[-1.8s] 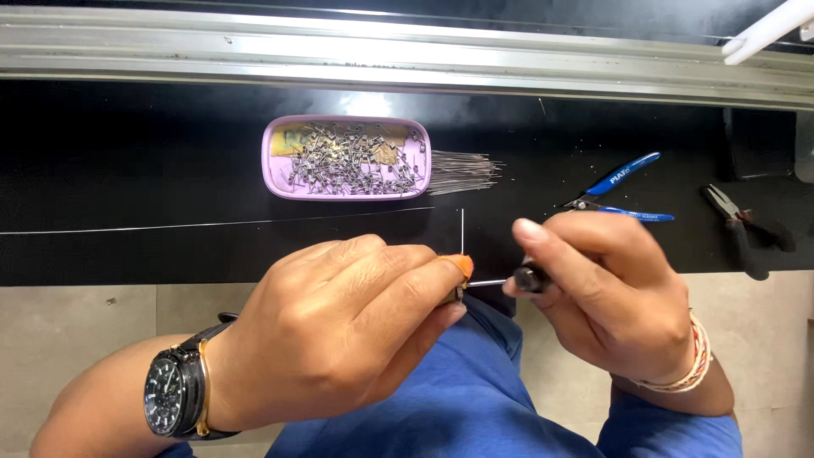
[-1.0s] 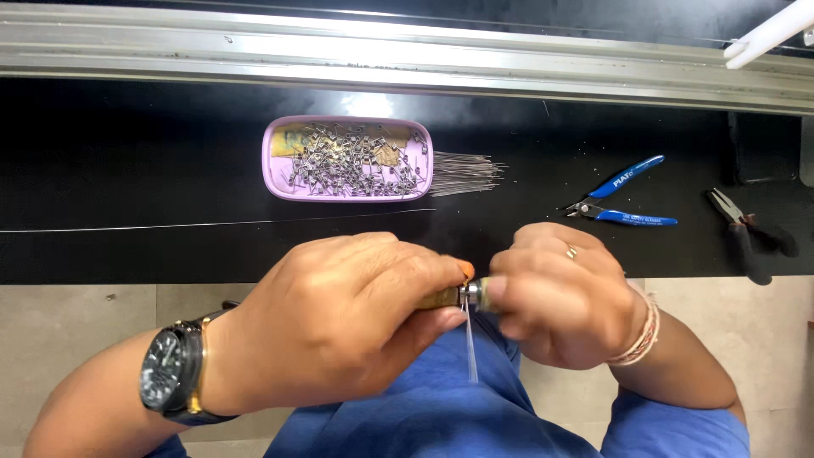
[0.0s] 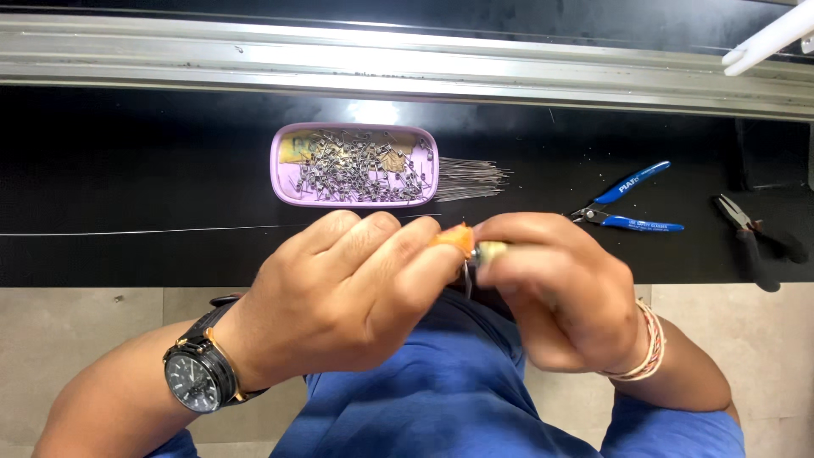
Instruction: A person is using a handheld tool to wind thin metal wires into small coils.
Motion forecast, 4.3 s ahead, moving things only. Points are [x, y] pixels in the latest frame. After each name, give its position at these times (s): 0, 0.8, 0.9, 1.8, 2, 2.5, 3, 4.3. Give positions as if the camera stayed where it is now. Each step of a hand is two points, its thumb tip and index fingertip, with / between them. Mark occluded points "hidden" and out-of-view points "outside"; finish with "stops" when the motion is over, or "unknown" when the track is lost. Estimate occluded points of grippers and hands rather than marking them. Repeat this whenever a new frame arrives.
wooden-handled mandrel tool with metal pin: hidden [440, 247] [417, 231] [386, 232] [389, 245] [396, 245] [398, 252] [463, 310]
wooden winding handle with metal collar: [492, 253] [504, 244] [525, 201] [531, 196] [547, 193] [543, 197] [564, 192] [545, 257]
short thin metal wire: hidden hidden hidden hidden hidden hidden [483, 163] [476, 263]
left hand: [447, 260]/[454, 238] [441, 255]/[435, 236] [410, 234]/[416, 223] [389, 233]/[406, 187] [406, 254]/[418, 201] [414, 253]/[426, 204] [431, 268]/[437, 204] [466, 325]/[473, 283]
right hand: [508, 274]/[483, 277] [507, 256]/[494, 214] [532, 215]/[523, 199] [500, 185]/[498, 186] [513, 174]/[512, 177] [503, 179]/[499, 178] [514, 168]/[509, 167] [533, 259]/[541, 246]

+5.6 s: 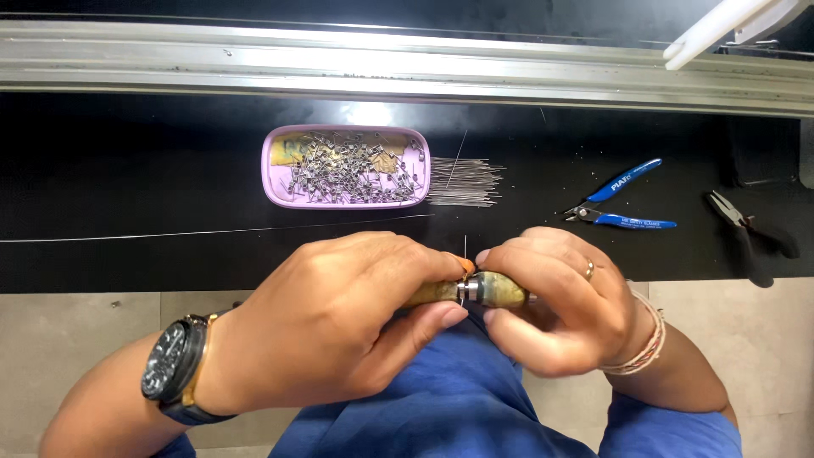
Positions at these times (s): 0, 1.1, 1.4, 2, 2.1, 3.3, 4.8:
wooden-handled mandrel tool with metal pin: [435, 293] hidden hidden [420, 235] [383, 221] [431, 300] [445, 279]
wooden winding handle with metal collar: [500, 290] [487, 265] [500, 264] [523, 212] [533, 188] hidden [506, 286]
short thin metal wire: hidden hidden hidden hidden hidden [483, 269] [458, 262]
left hand: [458, 316]/[456, 269] [445, 263]/[452, 242] [452, 260]/[458, 248] [420, 246]/[412, 222] [395, 220]/[401, 216] [459, 330]/[475, 261] [473, 273]/[463, 274]
right hand: [499, 297]/[498, 263] [498, 294]/[485, 286] [544, 254]/[489, 280] [525, 216]/[509, 196] [542, 192]/[528, 184] [512, 219]/[500, 235] [544, 279]/[521, 315]

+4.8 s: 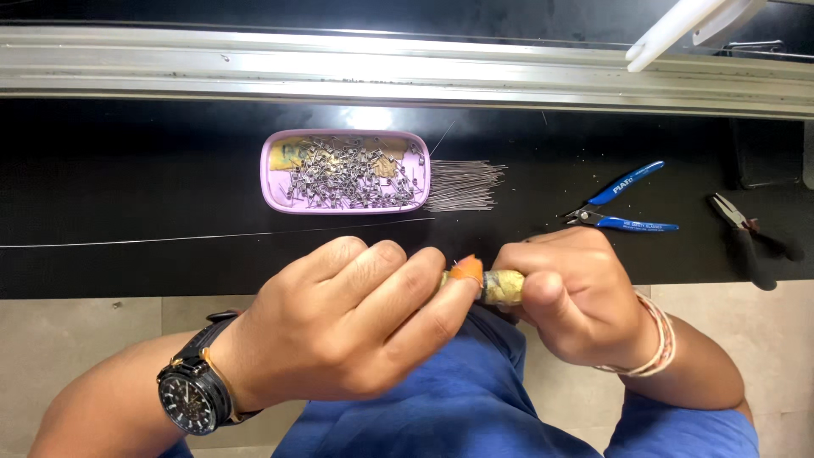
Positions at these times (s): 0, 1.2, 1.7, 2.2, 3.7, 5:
wooden-handled mandrel tool with metal pin: [444, 281] hidden [353, 227] [335, 190] [453, 296] [439, 288]
wooden winding handle with metal collar: [505, 288] [492, 259] [530, 194] hidden hidden [505, 284]
short thin metal wire: hidden hidden hidden hidden [493, 274] [471, 258]
left hand: [471, 275]/[462, 277] [449, 259]/[448, 242] [362, 215]/[385, 220] [316, 190]/[339, 139] [473, 324]/[497, 274] [456, 311]/[459, 264]
right hand: [541, 280]/[520, 317] [513, 277]/[493, 254] [532, 210]/[519, 180] [500, 179]/[495, 182] [513, 214]/[503, 226] [499, 288]/[507, 300]

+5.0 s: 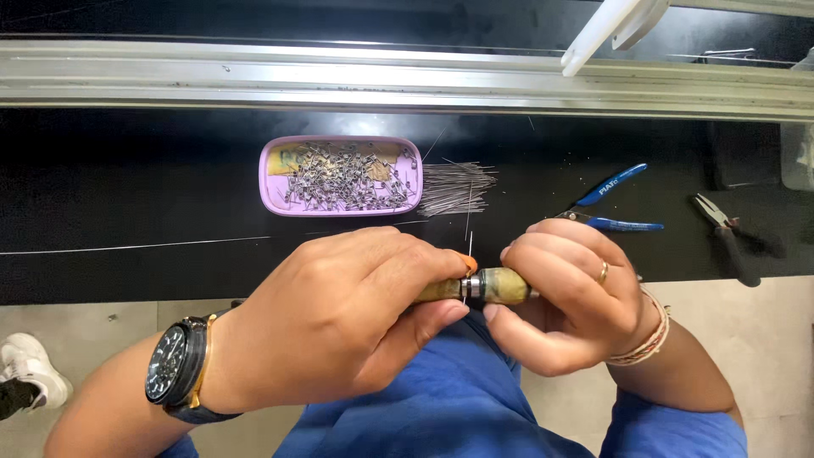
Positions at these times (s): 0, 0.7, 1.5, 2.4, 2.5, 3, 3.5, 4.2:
wooden-handled mandrel tool with metal pin: [439, 290] hidden hidden [294, 196] [299, 196] [395, 276] [445, 307] [446, 293]
wooden winding handle with metal collar: [502, 286] [487, 255] [484, 252] [509, 199] [514, 198] [583, 210] [555, 241] [511, 289]
short thin metal wire: [469, 261] [464, 281] [459, 269] hidden hidden hidden hidden hidden
short thin metal wire: hidden hidden hidden hidden hidden [492, 242] [477, 264] [465, 255]
left hand: [457, 311]/[458, 266] [457, 253]/[442, 255] [448, 257]/[442, 240] [265, 194]/[351, 150] [314, 191]/[351, 143] [428, 298]/[435, 230] [461, 321]/[473, 289] [458, 307]/[464, 265]
right hand: [496, 290]/[504, 302] [520, 281]/[491, 253] [506, 271]/[483, 267] [481, 195]/[476, 186] [480, 191]/[479, 186] [515, 200]/[517, 204] [496, 224]/[484, 231] [508, 313]/[509, 263]

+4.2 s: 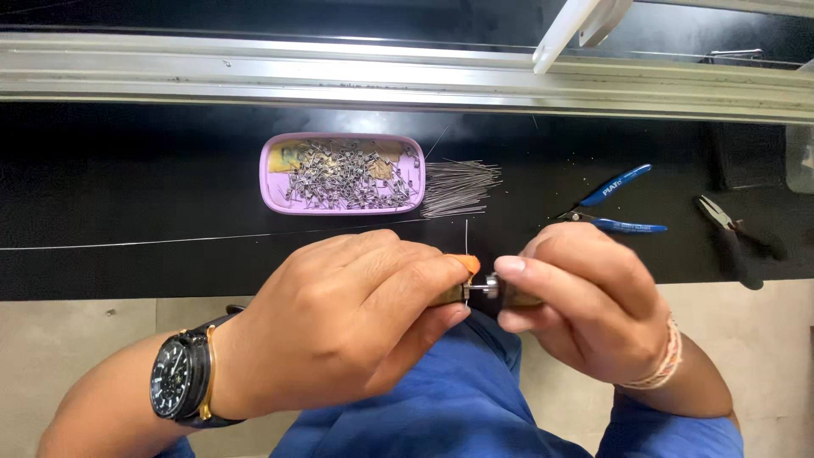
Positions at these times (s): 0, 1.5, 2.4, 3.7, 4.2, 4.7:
wooden-handled mandrel tool with metal pin: [448, 295] hidden [357, 217] [440, 307] [448, 299] [436, 299]
wooden winding handle with metal collar: [513, 291] [485, 251] [515, 196] [554, 236] [532, 289] [497, 295]
short thin metal wire: hidden hidden hidden [480, 260] [464, 250] [465, 263]
left hand: [459, 310]/[466, 268] [455, 249]/[444, 244] [367, 208]/[387, 214] [457, 333]/[475, 282] [453, 314]/[460, 271] [454, 321]/[457, 275]
right hand: [510, 315]/[512, 266] [512, 275]/[487, 252] [514, 208]/[500, 180] [509, 240]/[479, 256] [522, 301]/[522, 264] [490, 306]/[497, 318]

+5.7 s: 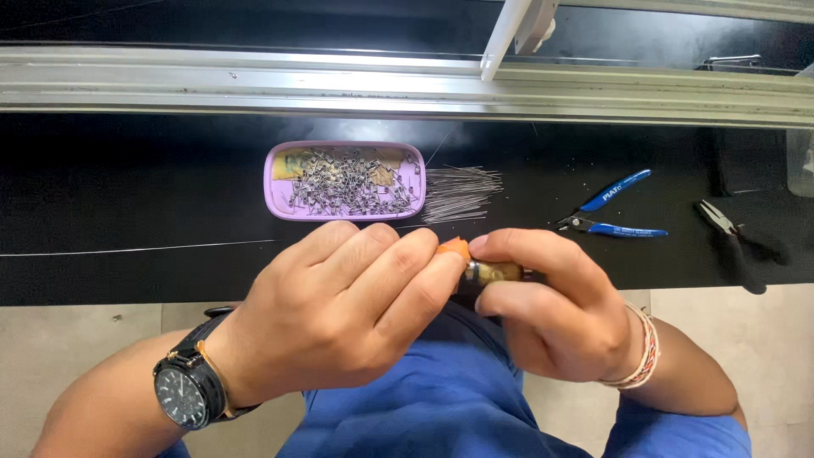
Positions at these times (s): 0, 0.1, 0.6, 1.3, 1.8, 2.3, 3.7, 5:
wooden-handled mandrel tool with metal pin: hidden hidden hidden [300, 203] [355, 267] [436, 317] [446, 298] hidden
wooden winding handle with metal collar: [496, 272] [489, 261] [501, 269] [516, 201] [562, 216] [556, 233] [503, 297] [488, 266]
short thin metal wire: hidden hidden hidden hidden [473, 207] [480, 280] [470, 259] hidden
left hand: [450, 272]/[452, 252] [459, 256]/[449, 251] [463, 270]/[449, 270] [278, 210]/[348, 179] [392, 288]/[391, 219] [459, 345]/[478, 285] [457, 319]/[462, 257] [447, 267]/[450, 251]
right hand: [514, 296]/[484, 303] [516, 286]/[489, 274] [529, 286]/[485, 251] [486, 198]/[479, 171] [506, 190]/[501, 190] [516, 244]/[484, 263] [526, 328]/[498, 282] [503, 285]/[476, 289]

